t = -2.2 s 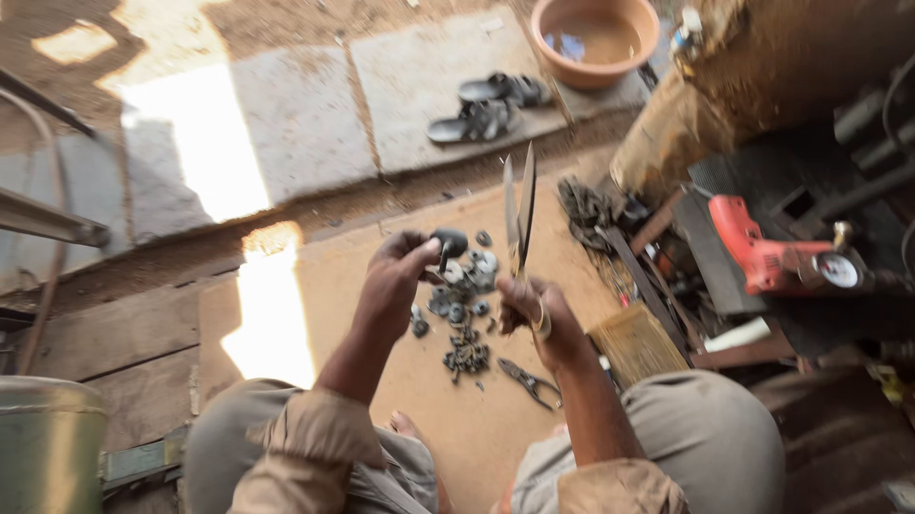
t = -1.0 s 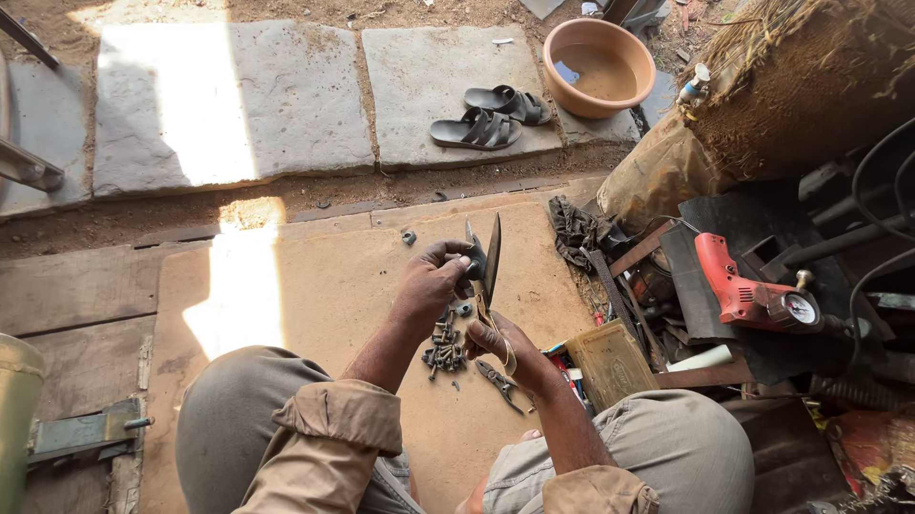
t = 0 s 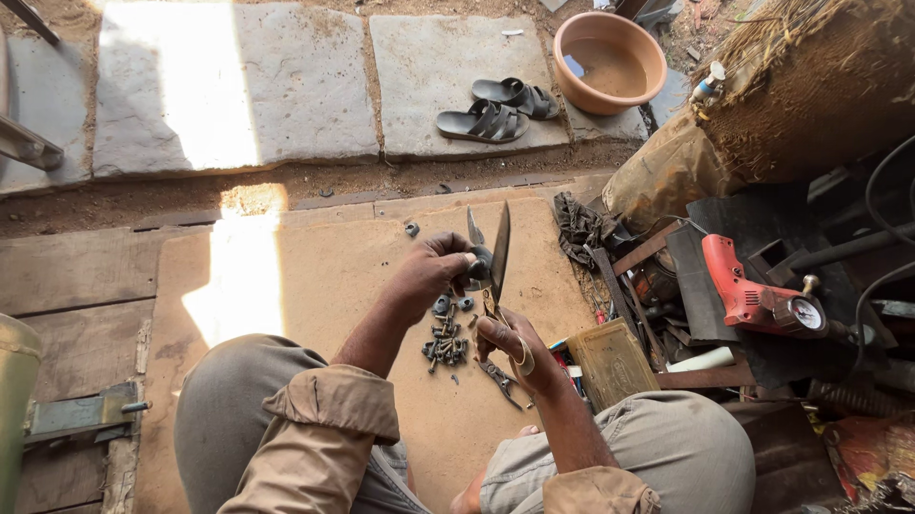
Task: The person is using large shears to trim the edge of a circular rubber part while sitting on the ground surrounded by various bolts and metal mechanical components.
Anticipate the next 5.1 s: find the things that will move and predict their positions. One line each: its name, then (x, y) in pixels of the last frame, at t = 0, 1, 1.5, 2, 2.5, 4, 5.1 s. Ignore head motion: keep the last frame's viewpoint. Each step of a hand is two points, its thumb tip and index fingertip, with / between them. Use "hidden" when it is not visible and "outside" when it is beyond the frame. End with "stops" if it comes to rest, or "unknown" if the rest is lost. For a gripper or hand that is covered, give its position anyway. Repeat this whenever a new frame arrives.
round black rubber part with stem: (478, 264) (474, 269) (472, 254) (491, 255) (483, 248) (471, 242) (465, 250)
left hand: (472, 256)/(477, 258) (470, 259)/(475, 261) (473, 240)/(472, 251) (490, 260)/(492, 249) (483, 259)/(482, 240) (464, 246)/(468, 233) (461, 247)/(462, 253)

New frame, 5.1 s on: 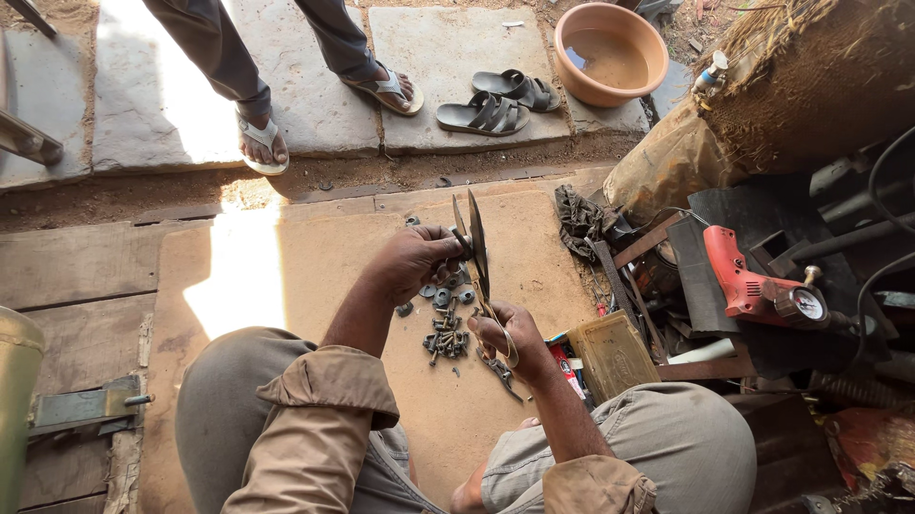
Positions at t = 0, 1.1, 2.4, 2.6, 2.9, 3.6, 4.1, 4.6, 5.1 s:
round black rubber part with stem: (462, 244) (471, 246) (473, 256) (470, 251) (467, 245) (470, 242) (474, 258) (472, 250) (471, 247)
left hand: (458, 241)/(460, 247) (466, 244)/(472, 253) (471, 250)/(466, 267) (467, 245)/(463, 262) (462, 236)/(460, 254) (471, 249)/(469, 250) (472, 264)/(464, 274) (472, 256)/(468, 259) (469, 252)/(469, 246)

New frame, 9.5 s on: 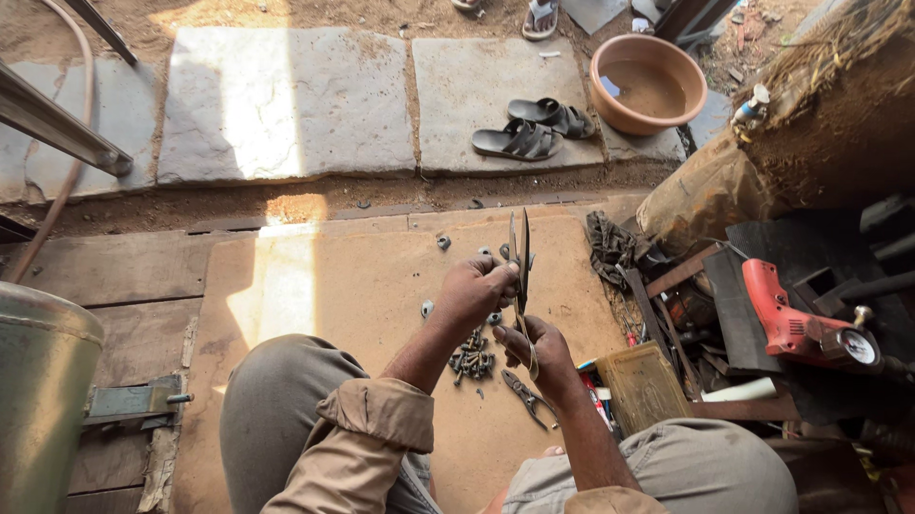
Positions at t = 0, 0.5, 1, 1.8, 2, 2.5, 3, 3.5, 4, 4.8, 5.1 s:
large metal shears: (519, 300) (519, 304) (523, 304) (512, 300) (516, 304) (514, 301) (511, 304) (504, 304) (526, 297) (604, 268) (644, 264)
left hand: (514, 264)/(514, 282) (515, 268)/(515, 284) (519, 274)/(520, 285) (508, 269)/(516, 272) (516, 280)/(510, 294) (509, 277)/(507, 284) (504, 275)/(509, 282) (500, 273)/(501, 275) (488, 255)/(484, 268) (477, 324)/(466, 321) (466, 331)/(463, 327)
right hand: (499, 331)/(506, 338) (500, 337)/(497, 331) (508, 332)/(503, 335) (500, 340)/(506, 346) (499, 341)/(503, 339) (503, 341)/(506, 347) (493, 346)/(505, 347) (495, 336)/(498, 342) (514, 326)/(517, 333) (581, 295)/(583, 306) (616, 285)/(615, 298)

